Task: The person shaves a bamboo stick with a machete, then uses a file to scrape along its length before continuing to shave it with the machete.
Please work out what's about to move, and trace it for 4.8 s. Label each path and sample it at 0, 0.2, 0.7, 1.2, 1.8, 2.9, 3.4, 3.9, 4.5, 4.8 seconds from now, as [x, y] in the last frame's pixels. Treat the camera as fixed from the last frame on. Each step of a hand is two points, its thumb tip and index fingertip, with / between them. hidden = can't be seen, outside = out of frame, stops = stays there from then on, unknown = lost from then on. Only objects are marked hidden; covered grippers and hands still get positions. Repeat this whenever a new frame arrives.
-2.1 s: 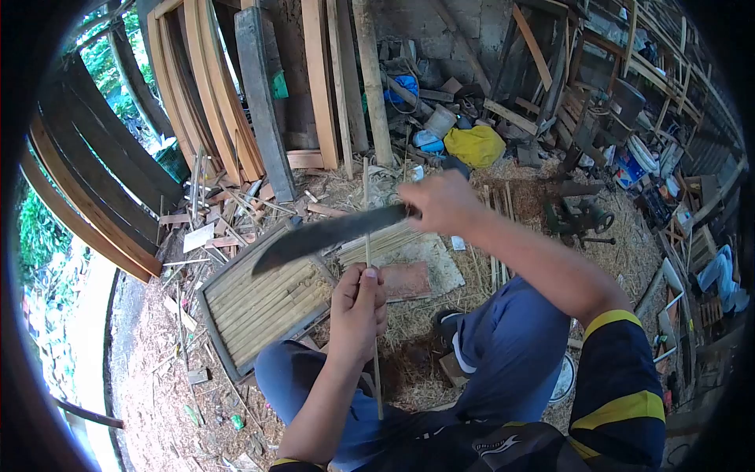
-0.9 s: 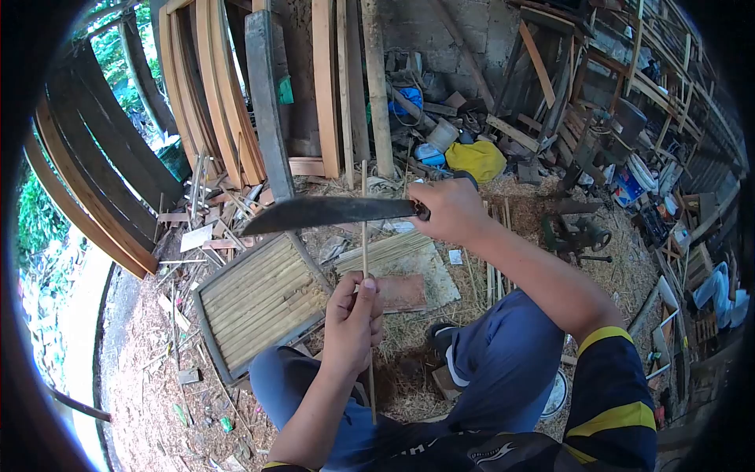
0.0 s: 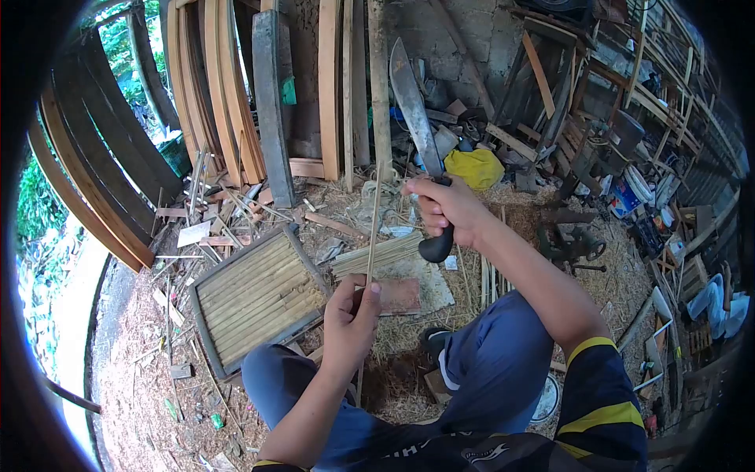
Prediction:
machete with black handle: [423, 142] [415, 133] [431, 134] [435, 127] [357, 229] [364, 205] [402, 155] [406, 152] [376, 171] [348, 188]
thin bamboo stick: [369, 278] [378, 271] [390, 267] [393, 268] [377, 273] [372, 288] [362, 272] [380, 259] [378, 279] [351, 286]
left hand: [376, 285]/[377, 291] [382, 281]/[385, 291] [392, 278]/[401, 284] [387, 278]/[408, 291] [372, 276]/[388, 288] [367, 285]/[379, 300] [359, 276]/[372, 282] [379, 272]/[390, 277] [346, 237]/[343, 226] [330, 240]/[326, 232]
right hand: [410, 186]/[412, 196] [402, 191]/[406, 200] [409, 190]/[413, 192] [410, 190]/[414, 189] [402, 245]/[433, 222] [405, 219]/[429, 205] [392, 192]/[394, 213] [389, 213]/[392, 211] [368, 244]/[372, 243] [347, 258]/[353, 259]

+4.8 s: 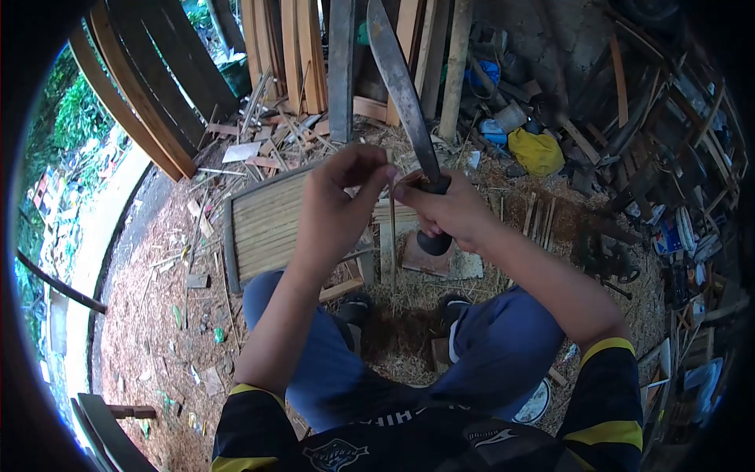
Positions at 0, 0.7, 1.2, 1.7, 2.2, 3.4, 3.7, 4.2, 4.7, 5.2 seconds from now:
machete with black handle: [414, 124] [428, 153] [389, 164] [322, 200] [281, 221] [310, 252] [315, 251] [296, 248] [337, 245] [324, 251]
thin bamboo stick: [393, 222] [307, 195] [297, 200] [291, 213] [284, 234] [327, 244] [331, 244] stops
left hand: [385, 170]/[382, 160] [290, 168]/[284, 160] [281, 171]/[273, 157] [268, 187]/[266, 174] [260, 216]/[258, 209] [284, 256]/[278, 247] [286, 256]/[278, 247] [290, 256]/[286, 247] [283, 253]/[281, 242] [280, 247]/[279, 237]
right hand: [396, 192]/[401, 197] [414, 183]/[416, 196] [392, 191]/[397, 215] [343, 224]/[339, 269] [297, 249]/[301, 287] [334, 273]/[341, 298] [340, 275]/[347, 300] [342, 284]/[352, 308] [357, 274]/[363, 294] [351, 279]/[357, 302]

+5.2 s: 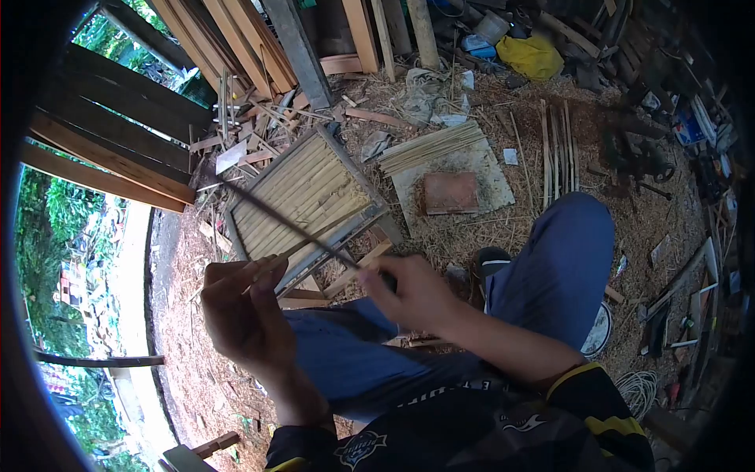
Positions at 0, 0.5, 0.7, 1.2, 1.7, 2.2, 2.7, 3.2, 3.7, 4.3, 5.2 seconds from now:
machete with black handle: [321, 245] [353, 212] [325, 237] [298, 255] [290, 256] [327, 232] [345, 220] [348, 226] [354, 220] [369, 221] [358, 224]
thin bamboo stick: [309, 241] [290, 234] [290, 237] [305, 245] [311, 244] [300, 239] [295, 235] [288, 234] [288, 229] [283, 224] [294, 218]
left hand: [256, 275]/[249, 265] [240, 262]/[231, 259] [241, 264]/[236, 264] [263, 277]/[251, 272] [267, 276]/[257, 271] [251, 269]/[240, 267] [241, 263]/[232, 264] [234, 259]/[228, 260] [230, 255]/[226, 256] [225, 248]/[222, 246] [231, 244]/[224, 244]
right hand: [361, 270]/[379, 289] [380, 237]/[393, 267] [353, 258]/[370, 284] [335, 283]/[356, 302] [344, 286]/[363, 302] [363, 258]/[380, 277] [371, 246]/[387, 268] [377, 249]/[394, 266] [387, 245]/[403, 265] [397, 243]/[412, 265] [391, 247]/[408, 264]

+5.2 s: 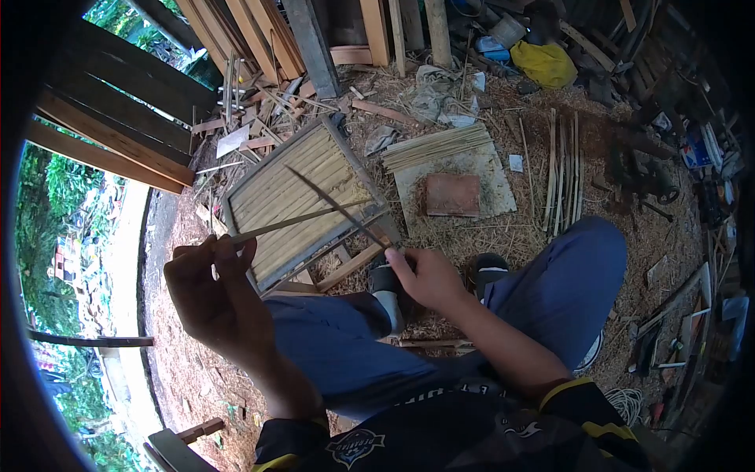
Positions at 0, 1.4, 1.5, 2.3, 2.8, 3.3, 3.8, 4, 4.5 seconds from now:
machete with black handle: [357, 224] [371, 217] [389, 218] [349, 218] [337, 231] [357, 220] [364, 217] [373, 216] [381, 218]
left hand: [224, 246]/[217, 245] [221, 241]/[215, 240] [221, 244]/[215, 244] [225, 237]/[225, 228] [224, 248]/[229, 235] [221, 246]/[232, 231] stops
right hand: [390, 252]/[405, 268] [401, 242]/[417, 262] [409, 237]/[425, 264] [379, 247]/[396, 273] [374, 260]/[393, 277] [388, 246]/[402, 267] [393, 245]/[409, 266] [398, 241]/[413, 264] [401, 237]/[417, 263]

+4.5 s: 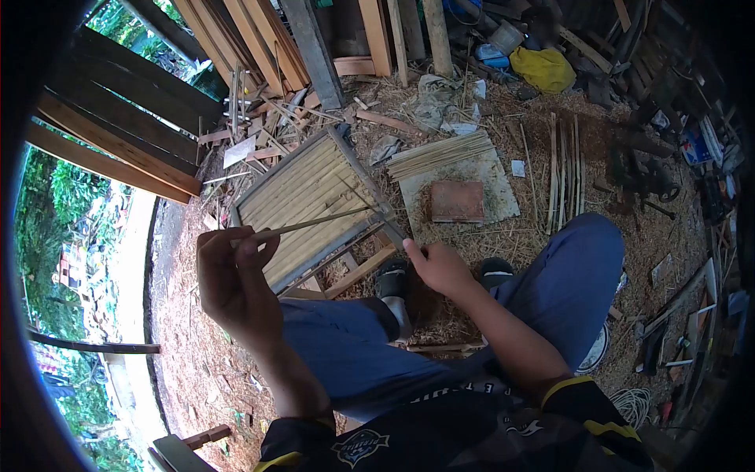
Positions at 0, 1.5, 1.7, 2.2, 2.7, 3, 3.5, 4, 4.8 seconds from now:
machete with black handle: [387, 223] [355, 230] [355, 229] [372, 220] [376, 221] [386, 222] [335, 239] [359, 221] [354, 225]
thin bamboo stick: [307, 223] [310, 231] [310, 229] [305, 229] [305, 227] [301, 226] [303, 230] [317, 228] [321, 230]
left hand: [240, 238]/[245, 228] [248, 253]/[250, 247] [245, 253]/[247, 245] [240, 250]/[244, 242] [239, 250]/[244, 243] [239, 243]/[239, 240] [249, 245]/[245, 247] [262, 248]/[258, 250] [266, 251]/[262, 253]
right hand: [407, 242]/[423, 267] [387, 259]/[400, 272] [388, 257]/[403, 272] [398, 243]/[413, 264] [401, 243]/[418, 266] [405, 238]/[421, 264] [361, 261]/[379, 280] [390, 249]/[406, 268] [385, 247]/[402, 271]

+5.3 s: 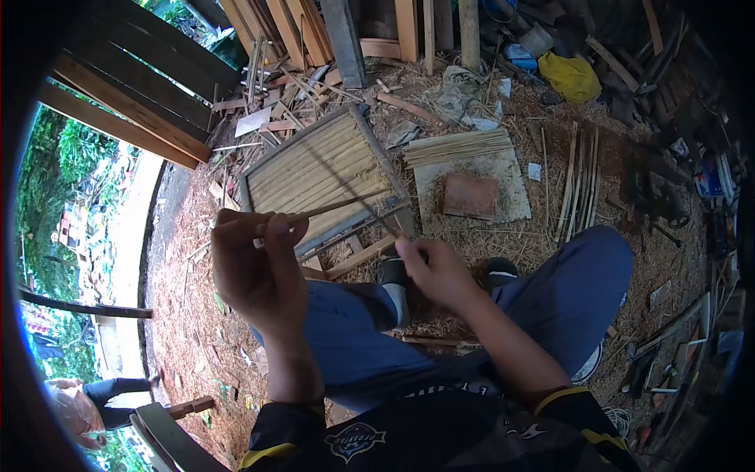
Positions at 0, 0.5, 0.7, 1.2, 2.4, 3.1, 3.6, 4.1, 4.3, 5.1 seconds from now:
machete with black handle: [370, 210] [379, 201] [393, 203] [397, 206] [406, 207] [495, 157] [587, 109] [607, 123] [609, 115] [644, 121]
thin bamboo stick: [327, 209] [331, 206] [334, 204] [340, 200] [350, 198] [313, 174] [386, 152] [405, 131] [423, 129] [444, 87]
left hand: [273, 218]/[266, 222] [271, 215]/[267, 219] [275, 215]/[272, 220] [269, 212]/[260, 216] [266, 213]/[256, 214] [169, 257]/[184, 252] [182, 237]/[188, 221] [202, 213]/[204, 199] [219, 198]/[221, 185] [252, 159]/[261, 159]
right hand: [398, 245]/[407, 268] [406, 234]/[419, 257] [410, 232]/[420, 255] [417, 230]/[430, 260] [424, 228]/[436, 256] [490, 172]/[483, 206] [568, 108]/[553, 124] [589, 115]/[574, 125] [596, 110]/[585, 128] [615, 124]/[606, 132]

